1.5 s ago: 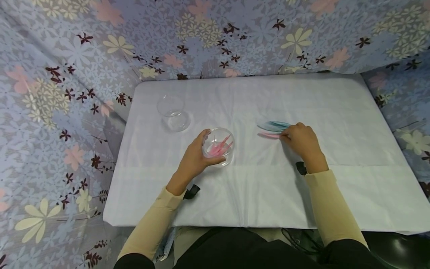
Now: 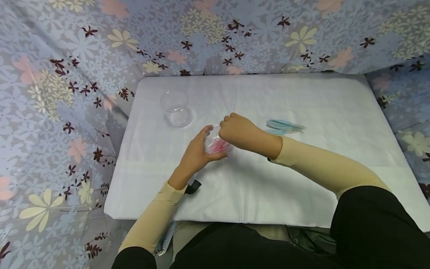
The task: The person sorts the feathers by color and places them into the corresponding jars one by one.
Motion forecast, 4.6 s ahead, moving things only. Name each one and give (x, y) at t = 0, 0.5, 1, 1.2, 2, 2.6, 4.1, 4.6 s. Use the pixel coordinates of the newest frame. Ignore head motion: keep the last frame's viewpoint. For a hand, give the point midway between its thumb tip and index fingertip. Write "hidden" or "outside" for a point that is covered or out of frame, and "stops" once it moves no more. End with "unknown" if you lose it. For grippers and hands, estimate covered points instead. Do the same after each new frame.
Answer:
clear plastic jar with pink feathers: (217, 143) (214, 143) (214, 143) (215, 143) (220, 138) (218, 109) stops
left hand: (225, 140) (225, 140) (226, 140) (226, 140) (224, 136) (222, 105) (190, 102) (182, 94)
right hand: (235, 137) (227, 145) (225, 145) (225, 145) (249, 95) (282, 114) (292, 125) (295, 126)

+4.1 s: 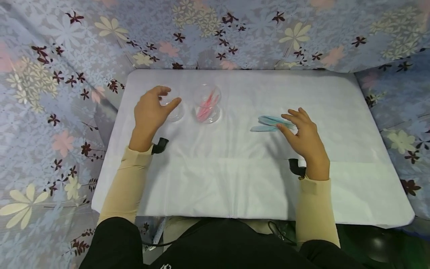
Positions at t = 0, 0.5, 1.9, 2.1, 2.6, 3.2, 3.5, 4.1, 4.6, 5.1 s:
clear plastic jar for blue feathers: (172, 107) (172, 107) (222, 142) stops
grey-blue feather: hidden hidden hidden (275, 119) (276, 116) (254, 113) (234, 128) (221, 138) (220, 143) (224, 145)
left hand: (182, 97) (175, 88) (228, 143) stops
right hand: (284, 122) (287, 123) (294, 122) (293, 124) (294, 125) (279, 115) (259, 126) (239, 134) (233, 138) (235, 138)

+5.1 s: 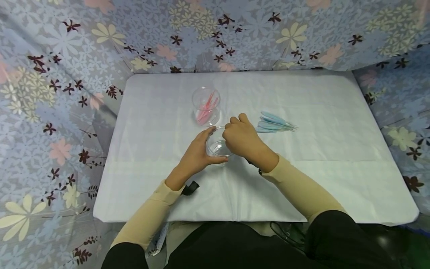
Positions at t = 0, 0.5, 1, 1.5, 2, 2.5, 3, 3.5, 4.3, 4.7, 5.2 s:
bright blue feather: hidden hidden hidden hidden (273, 120) (277, 111) (248, 116) (223, 142) (222, 149) (226, 151) (226, 151)
right hand: (235, 139) (272, 106) (293, 123) (292, 126) (290, 127) (294, 119) (273, 123) (244, 139) (234, 144) (247, 123) (294, 126)

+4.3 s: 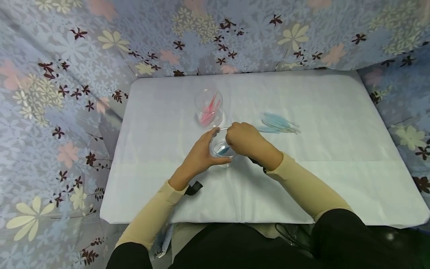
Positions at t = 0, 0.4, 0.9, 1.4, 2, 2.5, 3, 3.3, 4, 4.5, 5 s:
light blue feather: hidden hidden hidden (278, 121) (284, 113) (250, 122) (224, 141) (222, 146) hidden hidden hidden
right hand: (237, 146) (249, 124) (297, 126) (297, 130) (302, 122) (273, 124) (243, 136) (237, 141) (239, 135) (297, 119) (295, 124)

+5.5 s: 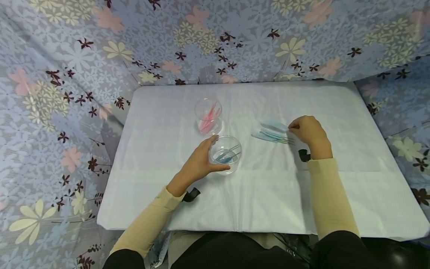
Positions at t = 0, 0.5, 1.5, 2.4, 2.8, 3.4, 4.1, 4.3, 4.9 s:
pale blue feather: (275, 126) (269, 115) (222, 156) hidden hidden hidden hidden hidden hidden
pale blue feather: hidden hidden hidden hidden hidden hidden (274, 134) (275, 133) (261, 121)
right hand: (294, 129) (287, 121) (234, 152) (230, 154) (275, 117) (291, 136) (292, 139) (294, 137) (280, 126)

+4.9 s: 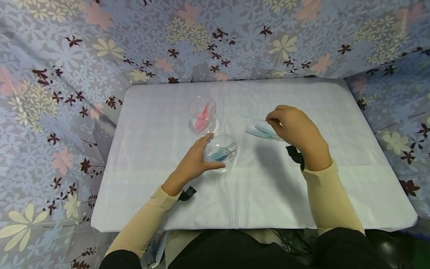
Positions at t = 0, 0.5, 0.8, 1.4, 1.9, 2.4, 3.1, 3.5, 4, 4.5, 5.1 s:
pale blue feather: (255, 118) (227, 147) (222, 150) hidden hidden hidden hidden hidden hidden hidden hidden
pale blue feather: hidden hidden hidden hidden hidden hidden (267, 130) (271, 128) (271, 117) (239, 129) (219, 150)
right hand: (273, 123) (246, 139) (237, 143) (226, 154) (231, 143) (288, 124) (284, 135) (286, 133) (285, 125) (257, 133) (233, 148)

